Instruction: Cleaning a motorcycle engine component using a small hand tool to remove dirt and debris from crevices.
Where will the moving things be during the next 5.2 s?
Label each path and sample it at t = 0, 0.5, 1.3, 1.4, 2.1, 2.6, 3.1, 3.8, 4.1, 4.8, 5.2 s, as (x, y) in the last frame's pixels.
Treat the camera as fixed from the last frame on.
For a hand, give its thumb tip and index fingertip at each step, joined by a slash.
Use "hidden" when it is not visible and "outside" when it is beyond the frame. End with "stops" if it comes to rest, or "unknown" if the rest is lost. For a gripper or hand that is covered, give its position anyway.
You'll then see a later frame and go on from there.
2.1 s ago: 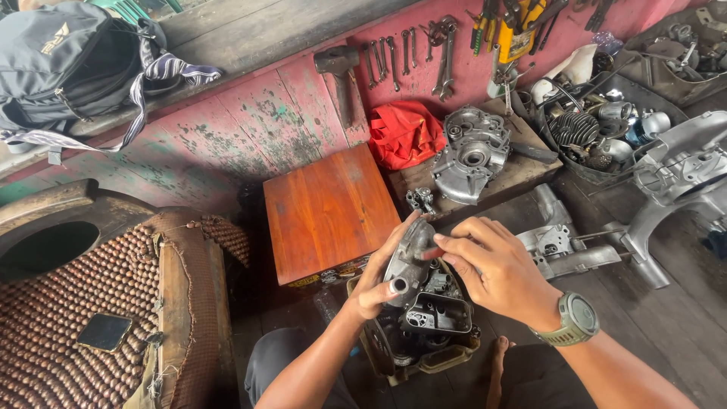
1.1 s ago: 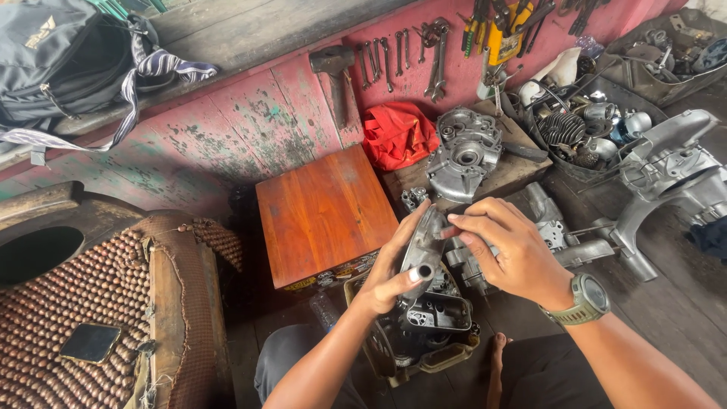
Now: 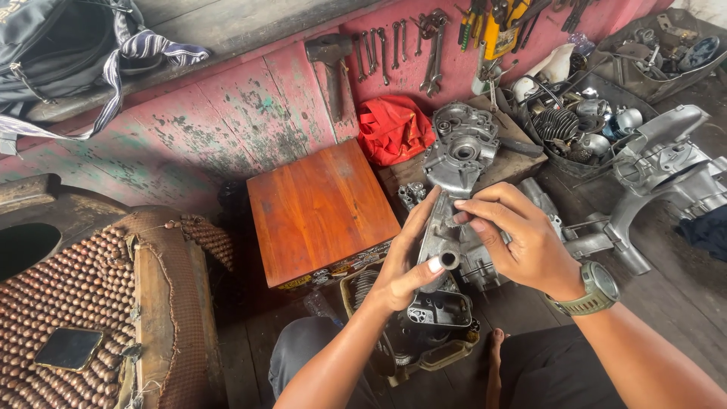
silver metal engine cover: (440, 237) (439, 236) (440, 237) (439, 237) (440, 237) (442, 236) (441, 237) (442, 237) (443, 238) (436, 233) (425, 233)
small red-handled brush: (461, 218) (462, 220) (461, 223) (461, 223) (461, 224) (463, 226) (462, 229) (462, 231) (463, 231) (455, 226) (444, 226)
left hand: (441, 268)/(436, 186) (444, 270)/(438, 187) (442, 270)/(437, 188) (441, 270)/(436, 188) (442, 271)/(437, 185) (443, 271)/(438, 185) (445, 272)/(439, 186) (445, 272)/(439, 186) (447, 273)/(441, 187) (440, 270)/(434, 183) (429, 269)/(421, 183)
right hand: (471, 216)/(456, 207) (475, 217)/(457, 203) (471, 220)/(456, 207) (471, 220)/(456, 208) (473, 222)/(457, 209) (473, 222)/(455, 204) (472, 228)/(454, 209) (472, 228)/(451, 210) (472, 230)/(452, 211) (464, 225)/(449, 207) (454, 223)/(438, 208)

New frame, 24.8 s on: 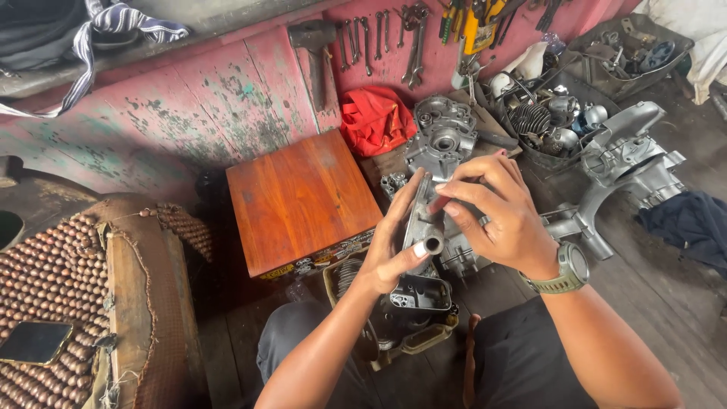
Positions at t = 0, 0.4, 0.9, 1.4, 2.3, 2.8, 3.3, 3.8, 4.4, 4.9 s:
silver metal engine cover: (423, 220) (423, 221) (421, 220) (423, 223) (417, 228) (419, 230) (416, 228) (407, 224) (408, 226) (411, 229)
small red-handled brush: (438, 203) (439, 205) (437, 207) (443, 198) (432, 217) (436, 209) (437, 203) stops
left hand: (426, 253)/(419, 169) (426, 254)/(419, 171) (425, 252)/(419, 168) (426, 255)/(419, 171) (423, 263)/(417, 176) (423, 263)/(419, 175) (420, 262)/(417, 172) (408, 251)/(409, 172) stops
right hand: (448, 203)/(437, 188) (448, 203)/(437, 190) (445, 206)/(434, 193) (453, 201)/(442, 187) (438, 218)/(427, 202) (445, 212)/(432, 196) (445, 203)/(434, 192) stops

